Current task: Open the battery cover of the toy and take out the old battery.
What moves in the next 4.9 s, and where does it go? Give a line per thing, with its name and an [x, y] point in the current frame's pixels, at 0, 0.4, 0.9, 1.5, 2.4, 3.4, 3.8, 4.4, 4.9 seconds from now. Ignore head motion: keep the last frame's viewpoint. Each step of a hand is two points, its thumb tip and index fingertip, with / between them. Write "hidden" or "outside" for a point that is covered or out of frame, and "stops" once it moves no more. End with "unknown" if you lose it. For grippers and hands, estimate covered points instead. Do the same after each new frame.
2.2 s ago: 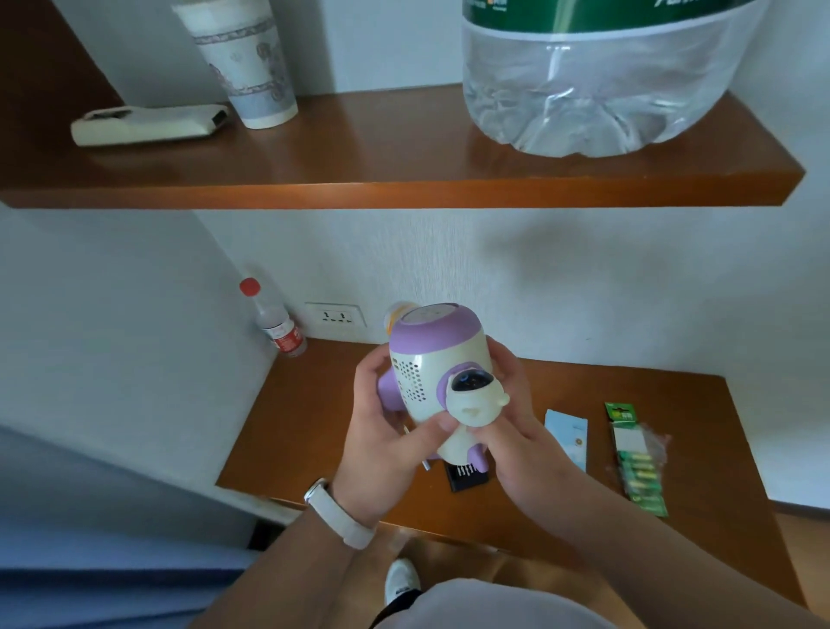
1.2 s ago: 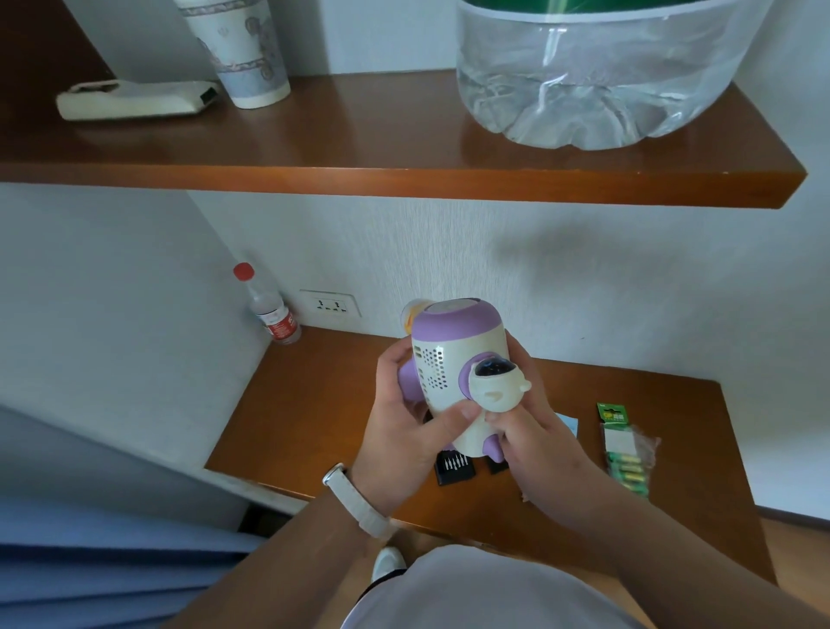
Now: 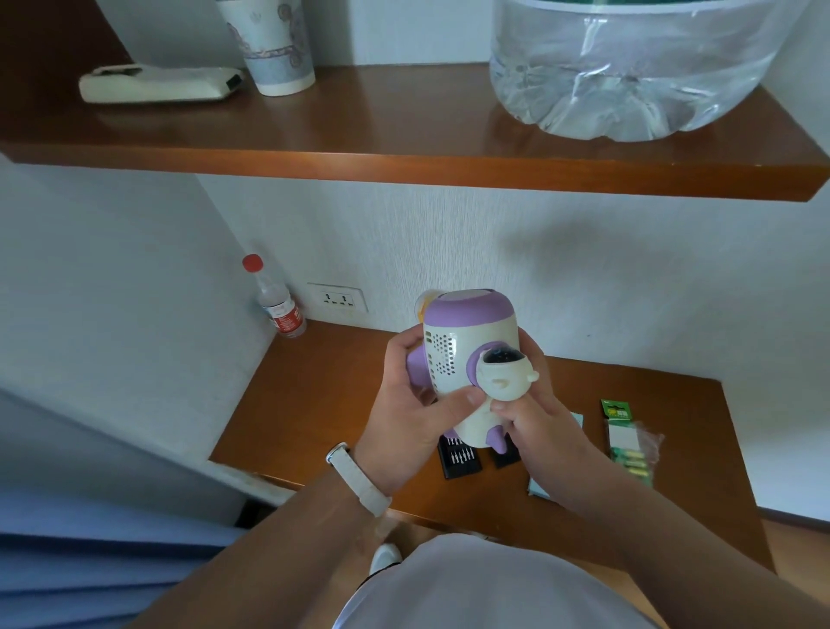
white and purple toy bubble gun: [472, 363] [466, 360] [426, 342] [373, 328] [358, 324] [361, 335] [329, 358] [293, 371] [303, 373]
small white battery cover: [494, 431] [484, 426] [439, 402] [384, 380] [370, 361] [387, 355] [395, 373] [394, 400] [402, 380]
bunch of green and gold batteries: hidden hidden hidden hidden hidden hidden [346, 380] [305, 393] [312, 398]
left hand: [481, 391]/[437, 332] [475, 384]/[436, 329] [432, 365]/[404, 315] [376, 351]/[351, 306] [367, 328]/[352, 311] [367, 334]/[341, 328] [324, 352]/[313, 348] [285, 365]/[290, 362] [296, 367]/[297, 365]

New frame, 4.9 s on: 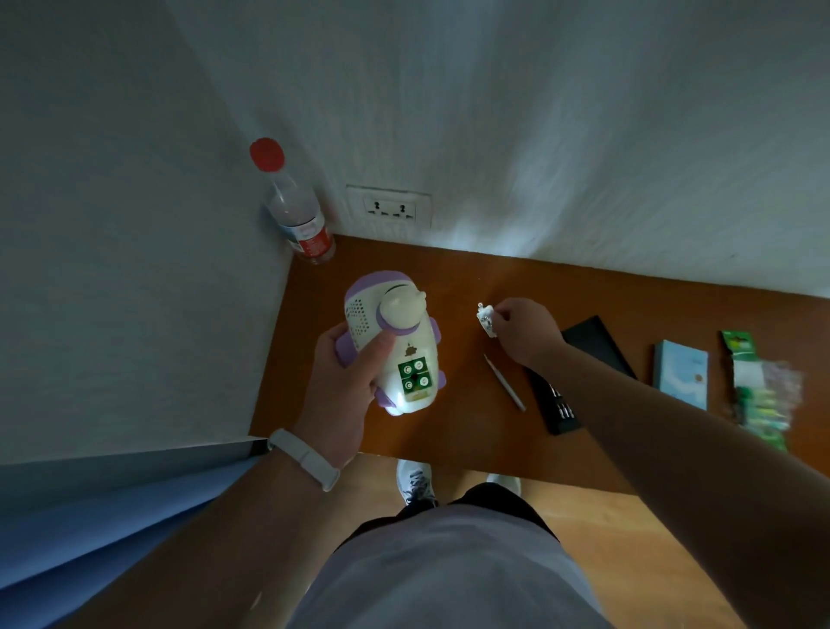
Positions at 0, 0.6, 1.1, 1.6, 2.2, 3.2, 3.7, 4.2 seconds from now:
white and purple toy bubble gun: [393, 340] [409, 329] [512, 290] [598, 296] [648, 275] [606, 254] [649, 264] [590, 231]
bunch of green and gold batteries: [415, 375] [427, 368] [535, 346] [607, 365] hidden [557, 384] [542, 379] [539, 355]
left hand: [397, 340]/[370, 321] [410, 329]/[381, 302] [528, 301]/[463, 251] [605, 351]/[548, 237] [649, 332]/[562, 168] [600, 314]/[536, 176] [603, 329]/[612, 209] [578, 303]/[531, 166]
right hand: [498, 312]/[495, 327] [522, 293]/[509, 309] [559, 282]/[516, 298] [633, 282]/[567, 294] [572, 294]/[547, 289] [538, 329]/[502, 308] [529, 302]/[508, 293] [519, 302]/[492, 300]

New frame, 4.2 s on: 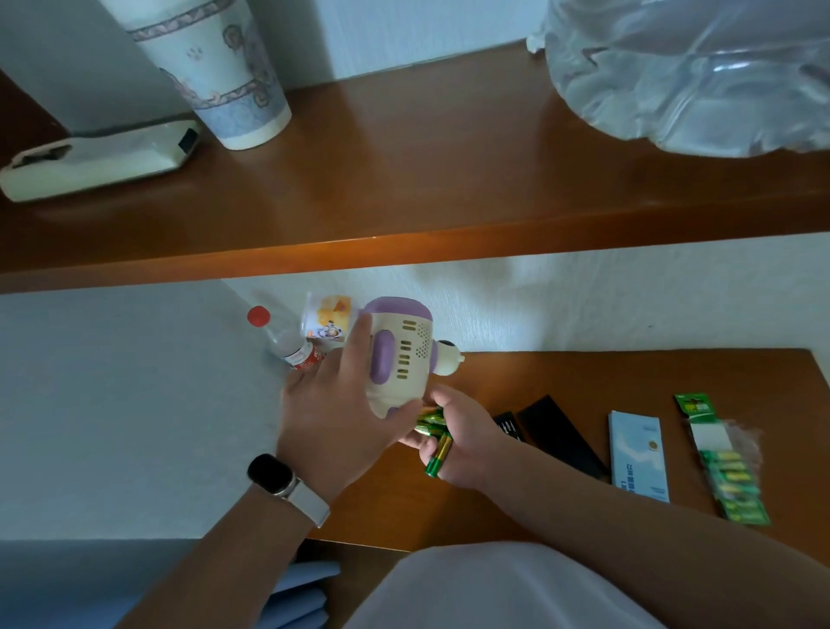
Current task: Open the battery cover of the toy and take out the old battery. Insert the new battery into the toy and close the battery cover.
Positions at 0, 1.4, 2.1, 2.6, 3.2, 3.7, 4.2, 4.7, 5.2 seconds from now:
white and purple toy bubble gun: [396, 354] [380, 448] [385, 448] [378, 450] [384, 448] stops
bunch of green and gold batteries: [436, 438] [424, 473] [431, 467] [435, 476] [504, 480] [749, 505] outside outside [816, 494]
light blue cardboard box: [639, 457] [639, 457] [639, 457] [639, 457] [639, 457] [639, 457] [639, 457] [681, 475] [720, 461]
left hand: [418, 399]/[365, 317] [366, 447]/[375, 436] [368, 462]/[372, 435] [359, 452]/[353, 435] [405, 462]/[394, 421] [638, 488]/[622, 444] [669, 451]/[628, 420] [712, 449]/[667, 406] [734, 418]/[684, 390]
right hand: [411, 399]/[396, 399] [409, 446]/[399, 447] [410, 442]/[405, 441] [419, 443]/[416, 448] [488, 446]/[477, 453] [718, 462]/[706, 466] outside outside [782, 450]/[763, 456]

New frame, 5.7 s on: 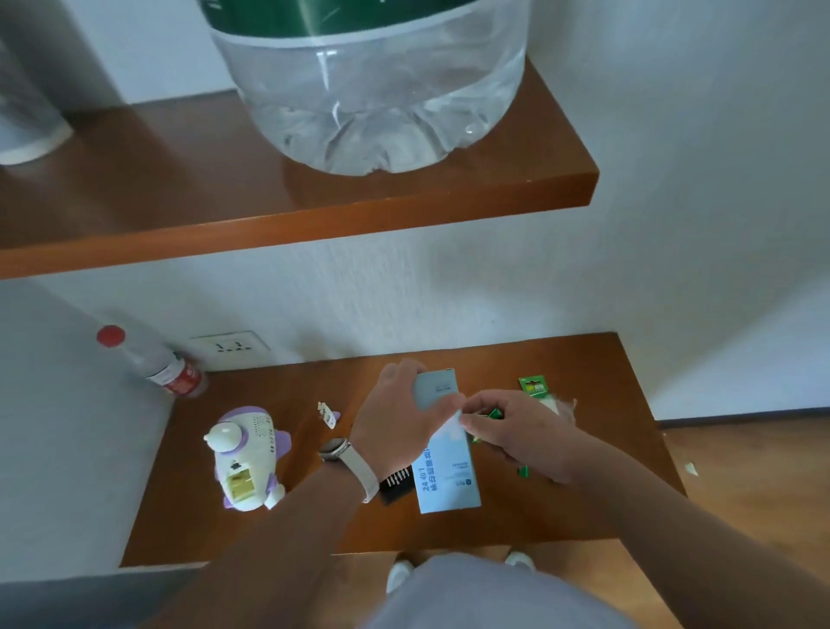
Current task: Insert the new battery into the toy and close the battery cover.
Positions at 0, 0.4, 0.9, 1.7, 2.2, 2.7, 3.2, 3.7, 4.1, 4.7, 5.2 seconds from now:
bunch of green and gold batteries: [495, 418] [486, 425] [502, 424] [521, 412] [525, 422] [537, 433] [515, 380] [486, 374] [492, 371] [496, 377] [545, 356]
light blue cardboard box: [442, 442] [442, 453] [461, 446] [474, 434] [479, 447] [482, 456] [446, 461] [470, 475] [487, 470] [484, 469] [485, 458]
left hand: [460, 394]/[431, 383] [431, 402]/[442, 401] [444, 400]/[459, 401] [454, 389]/[451, 375] [443, 400]/[452, 383] [469, 430]/[459, 399] [451, 434]/[442, 402] [468, 428]/[459, 402] [488, 420]/[477, 396] [492, 415]/[477, 392] [480, 417]/[472, 393]
right hand: [459, 413]/[455, 424] [457, 429]/[457, 436] [472, 429]/[473, 432] [491, 412]/[491, 424] [495, 423]/[489, 433] [504, 437]/[497, 440] [481, 382]/[488, 379] [449, 377]/[469, 382] [458, 361]/[491, 379] [462, 374]/[486, 391] [519, 298]/[506, 320]

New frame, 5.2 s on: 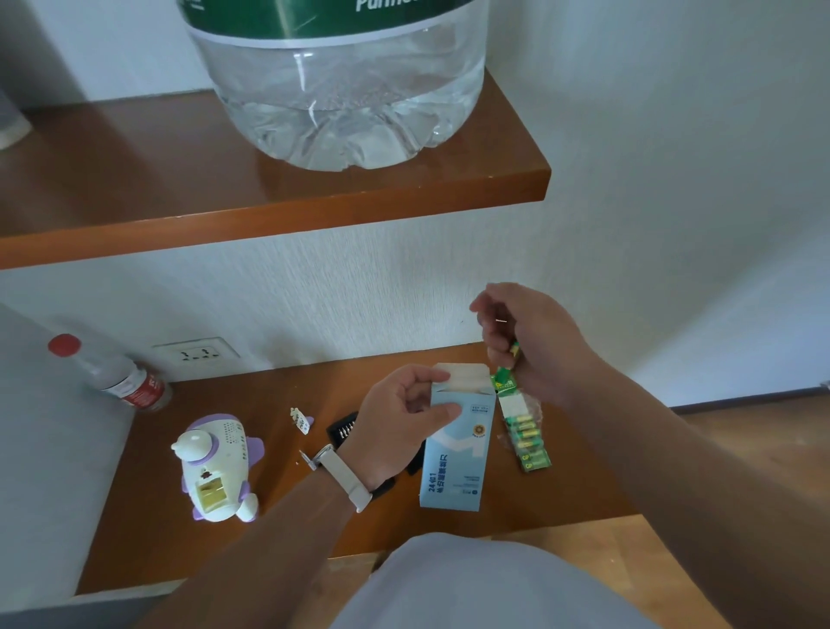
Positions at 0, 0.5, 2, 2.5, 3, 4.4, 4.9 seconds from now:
bunch of green and gold batteries: [511, 345] [471, 369] hidden hidden hidden hidden hidden
light blue cardboard box: [458, 446] [457, 439] [482, 410] [484, 428] [503, 466] [468, 431] [462, 437]
left hand: [453, 408]/[444, 385] [457, 397]/[450, 375] [445, 341]/[453, 343] [441, 358]/[454, 358] [463, 405]/[474, 396] [458, 450]/[451, 426] [459, 458]/[445, 434]
right hand: [486, 292]/[474, 312] [444, 337]/[430, 334] [467, 379]/[462, 381] [465, 386]/[460, 395] [472, 400]/[471, 384] [482, 441]/[483, 425] [476, 448]/[476, 440]

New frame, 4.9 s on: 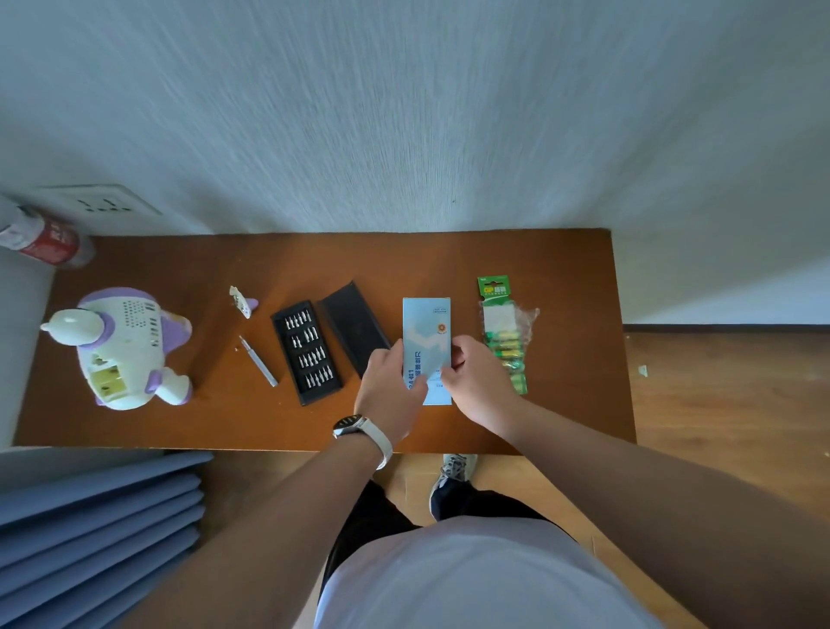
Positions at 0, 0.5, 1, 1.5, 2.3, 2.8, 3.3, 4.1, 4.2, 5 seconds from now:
bunch of green and gold batteries: hidden hidden [507, 348] [520, 340] [540, 345] [542, 351] [583, 344] [339, 336] [280, 345] [49, 438]
left hand: [421, 371]/[410, 341] [421, 375]/[403, 343] [505, 369]/[483, 343] [526, 361]/[492, 318] [524, 361]/[503, 319] [526, 362]/[504, 320] [552, 341]/[542, 318] [352, 325]/[352, 321] [288, 336]/[298, 327] [108, 426]/[77, 412]
right hand: [443, 362]/[445, 353] [445, 363]/[447, 342] [549, 350]/[542, 340] [520, 341]/[516, 335] [532, 352]/[535, 332] [533, 352]/[539, 355] [569, 349]/[565, 353] [342, 346]/[346, 357] [290, 353]/[296, 360] [94, 434]/[82, 441]

